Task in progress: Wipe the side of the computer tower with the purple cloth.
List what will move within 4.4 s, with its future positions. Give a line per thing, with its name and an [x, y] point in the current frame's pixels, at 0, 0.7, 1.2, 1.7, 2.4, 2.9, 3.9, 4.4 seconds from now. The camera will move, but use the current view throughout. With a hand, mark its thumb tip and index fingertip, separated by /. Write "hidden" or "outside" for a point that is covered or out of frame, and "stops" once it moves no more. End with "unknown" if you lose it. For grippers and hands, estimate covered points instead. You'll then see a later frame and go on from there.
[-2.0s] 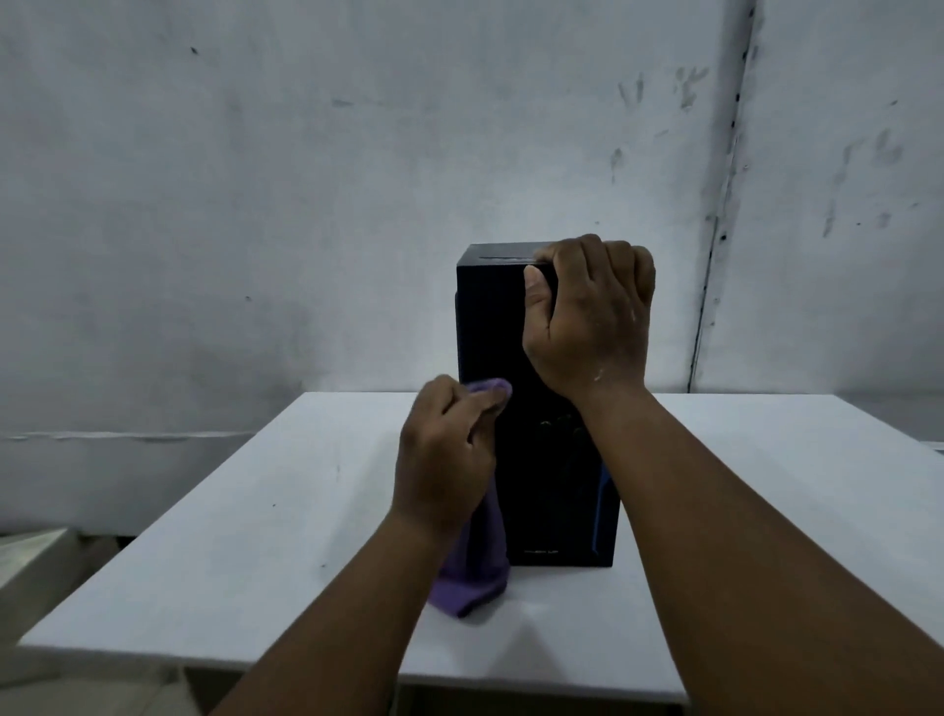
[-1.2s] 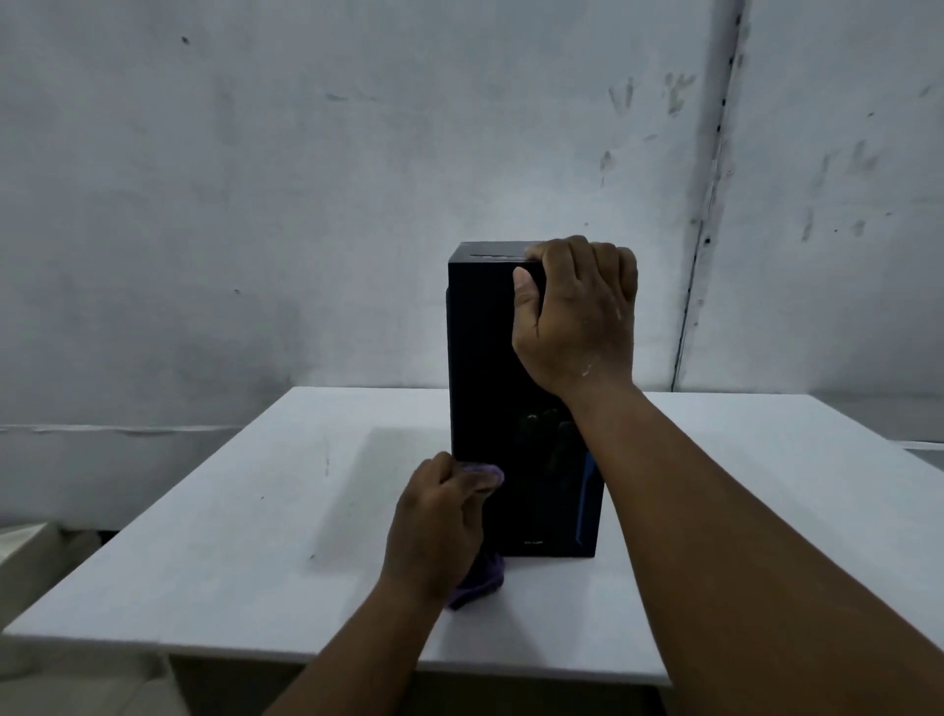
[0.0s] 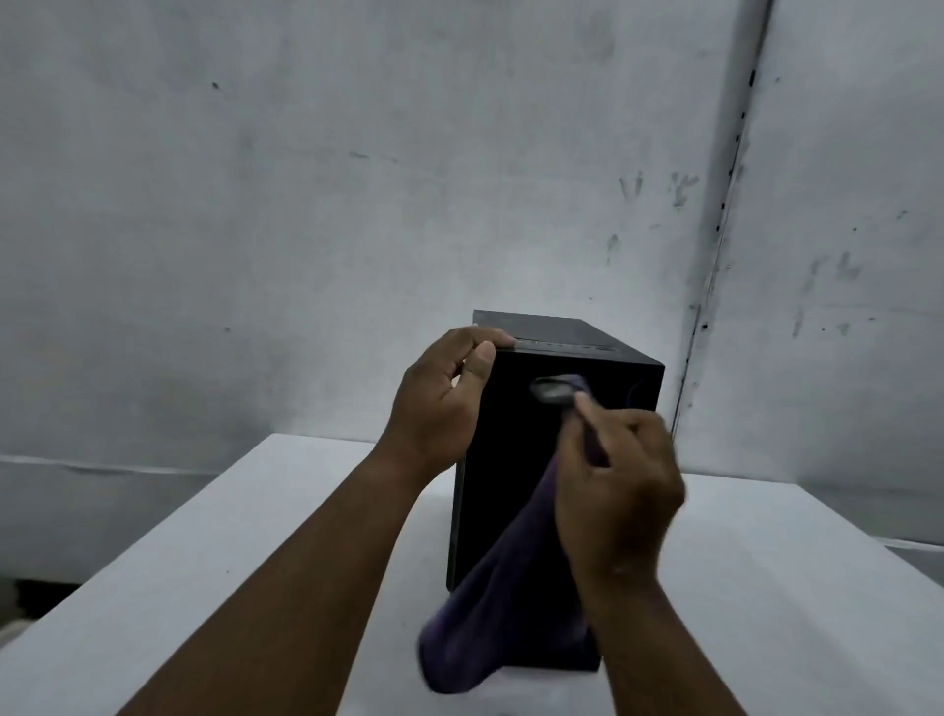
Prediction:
purple cloth: [509, 576] [528, 576] [543, 586] [523, 587] [542, 575] [556, 562] [615, 620] [594, 670]
black computer tower: [531, 480] [528, 480] [528, 482] [525, 481] [529, 482] [531, 482] [544, 494] [544, 497]
left hand: [480, 341]/[506, 343] [493, 352]/[501, 344] [501, 360]/[501, 351] [504, 367]/[498, 350] stops
right hand: [588, 416]/[593, 406] [590, 387]/[604, 375] [590, 406]/[598, 396] [563, 419]/[569, 409] [593, 405]/[605, 401] [612, 397]/[628, 388] [640, 437]/[648, 430] [606, 539]/[610, 548]

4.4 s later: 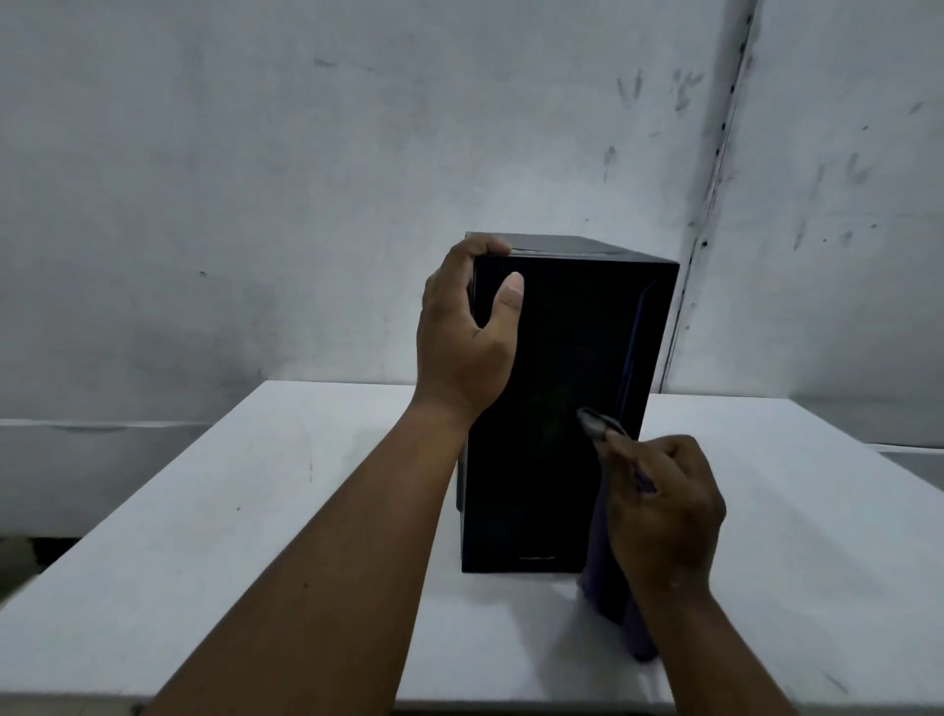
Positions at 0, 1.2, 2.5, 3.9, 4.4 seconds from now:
purple cloth: [608, 568] [558, 576] [584, 540] [599, 539] [599, 563]
right hand: [617, 448]/[620, 457] [547, 474]/[548, 479] [614, 375]/[619, 369] [629, 404]/[627, 397] [624, 447]/[619, 446]

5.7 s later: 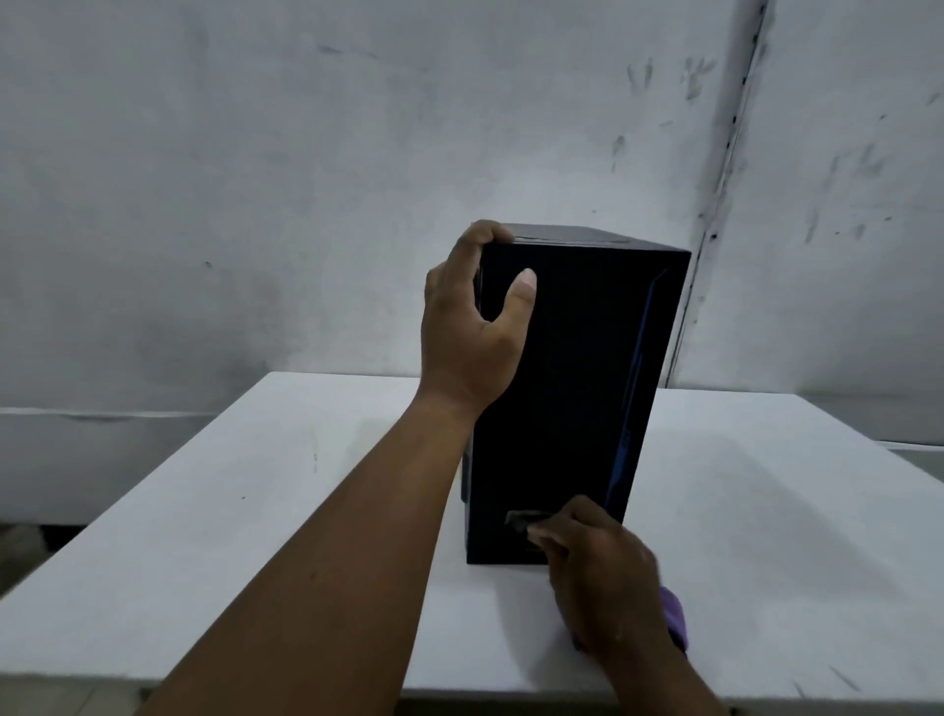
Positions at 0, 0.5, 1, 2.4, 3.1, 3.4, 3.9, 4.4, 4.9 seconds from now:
purple cloth: [671, 617] [659, 608] [600, 634] [692, 606] [676, 601] [573, 563] [566, 572] [586, 531] [608, 536]
right hand: [532, 558]/[528, 549] [528, 545]/[522, 542] [597, 540]/[580, 544] [570, 521]/[570, 513] [555, 496]/[560, 493] [571, 446]/[573, 441] [569, 465]/[573, 462] [603, 386]/[607, 386] [635, 379]/[636, 371]

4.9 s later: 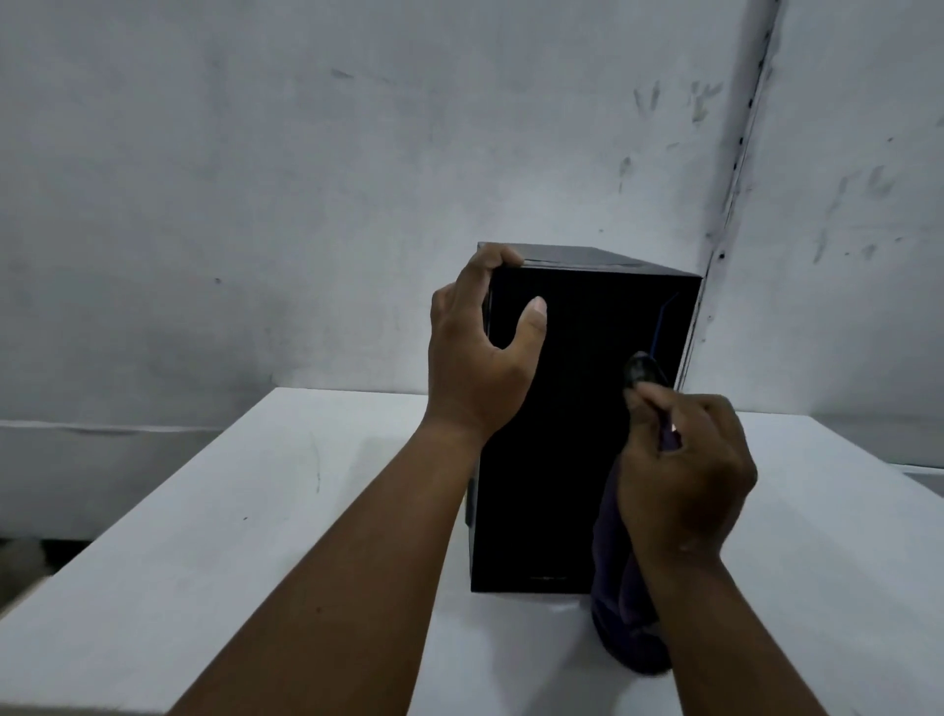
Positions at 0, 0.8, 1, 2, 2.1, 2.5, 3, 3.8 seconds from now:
purple cloth: [619, 568] [631, 523] [608, 544] [542, 582] [536, 547] [467, 474] [489, 485] [639, 570]
black computer tower: [568, 419] [576, 422] [576, 421] [579, 407] [579, 407] [565, 415] [590, 422] [622, 417]
left hand: [533, 300]/[519, 261] [512, 289]/[517, 261] [494, 282]/[518, 264] [523, 386]/[530, 367] [489, 353]/[501, 339] [450, 287]/[473, 289] [496, 319]/[502, 316] [645, 394]/[646, 397]
right hand: [646, 405]/[648, 396] [630, 325]/[626, 320] [620, 349]/[616, 344] [533, 387]/[522, 365] [522, 361]/[506, 344] [475, 268]/[519, 251] [512, 288]/[554, 262] [691, 275]/[674, 273]

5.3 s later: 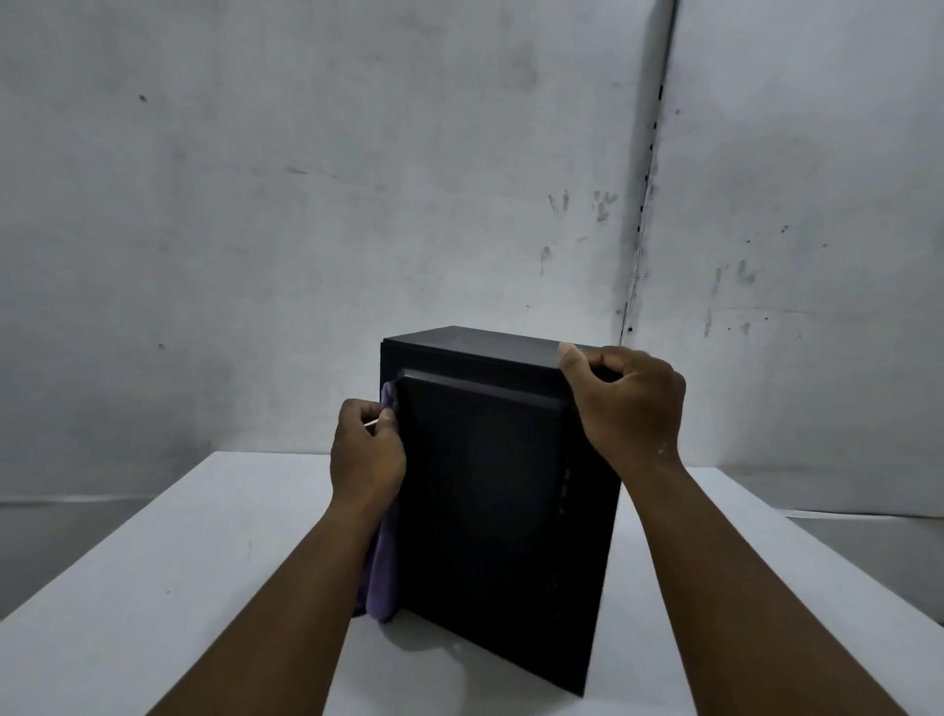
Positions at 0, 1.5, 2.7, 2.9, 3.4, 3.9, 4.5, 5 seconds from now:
purple cloth: [382, 554] [376, 575] [468, 583] [496, 587] [417, 571] [384, 542] [363, 534] [394, 607]
black computer tower: [499, 495] [514, 495] [500, 505] [502, 504] [491, 509] [481, 502] [493, 493] [515, 506]
left hand: [382, 406]/[385, 416] [434, 419]/[441, 428] [461, 384]/[468, 394] [457, 392]/[460, 406] [430, 403]/[437, 408] [372, 389]/[371, 402] [374, 384]/[374, 402] [405, 405]/[402, 412]
right hand: [570, 341]/[573, 381] [620, 347]/[624, 324] [585, 376]/[594, 356] [582, 378]/[591, 359] [500, 383]/[574, 344] [515, 423]/[542, 371] [584, 386]/[590, 363] [486, 335]/[498, 371]

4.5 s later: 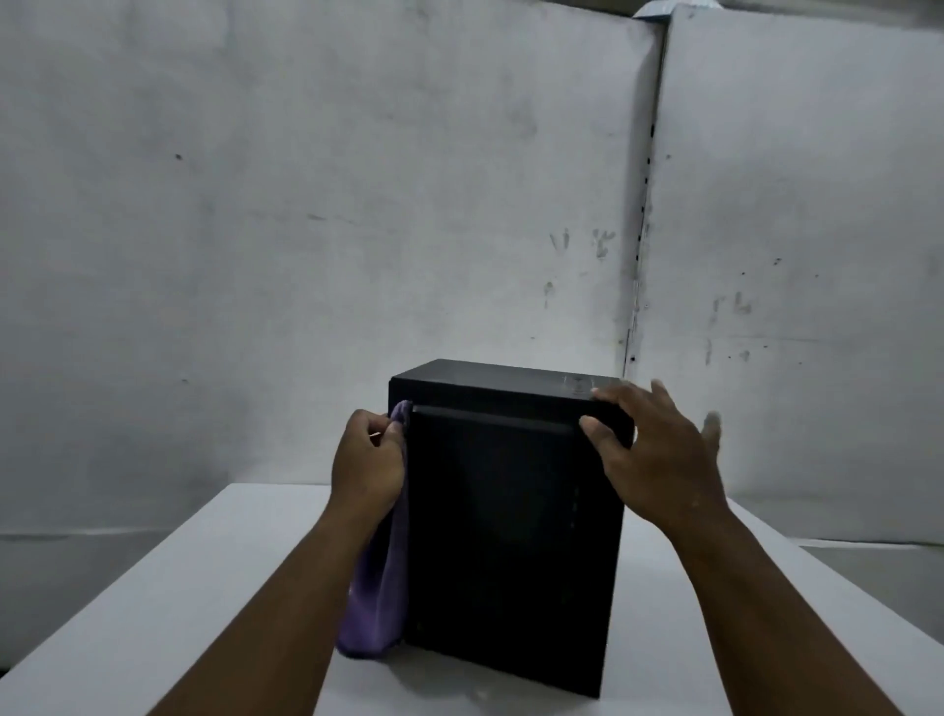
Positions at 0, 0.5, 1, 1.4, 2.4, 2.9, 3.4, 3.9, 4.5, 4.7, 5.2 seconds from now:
purple cloth: [382, 561] [414, 630] [404, 644] [409, 619] [403, 604] [425, 584] [424, 566] [509, 581] [517, 593] [540, 585] [509, 592]
black computer tower: [504, 520] [526, 532] [528, 534] [527, 533] [529, 532] [531, 534] [527, 531] [539, 533] stops
left hand: [392, 417]/[392, 434] [422, 436]/[419, 444] [410, 491]/[412, 484] [417, 437]/[417, 435] [420, 432]/[420, 428] [419, 423]/[425, 416] [445, 412]/[457, 411] [497, 418]/[506, 419] [546, 419]/[547, 422] [497, 423]/[504, 424] [531, 426]/[539, 435]
right hand: [587, 418]/[592, 396] [495, 371]/[507, 403] [502, 379]/[509, 399] [505, 379]/[511, 399] [507, 382]/[513, 400] [512, 386]/[513, 401] [592, 370]/[598, 421] [595, 373]/[607, 422] [596, 375]/[594, 420] [596, 374]/[599, 419] [587, 392]/[575, 404]

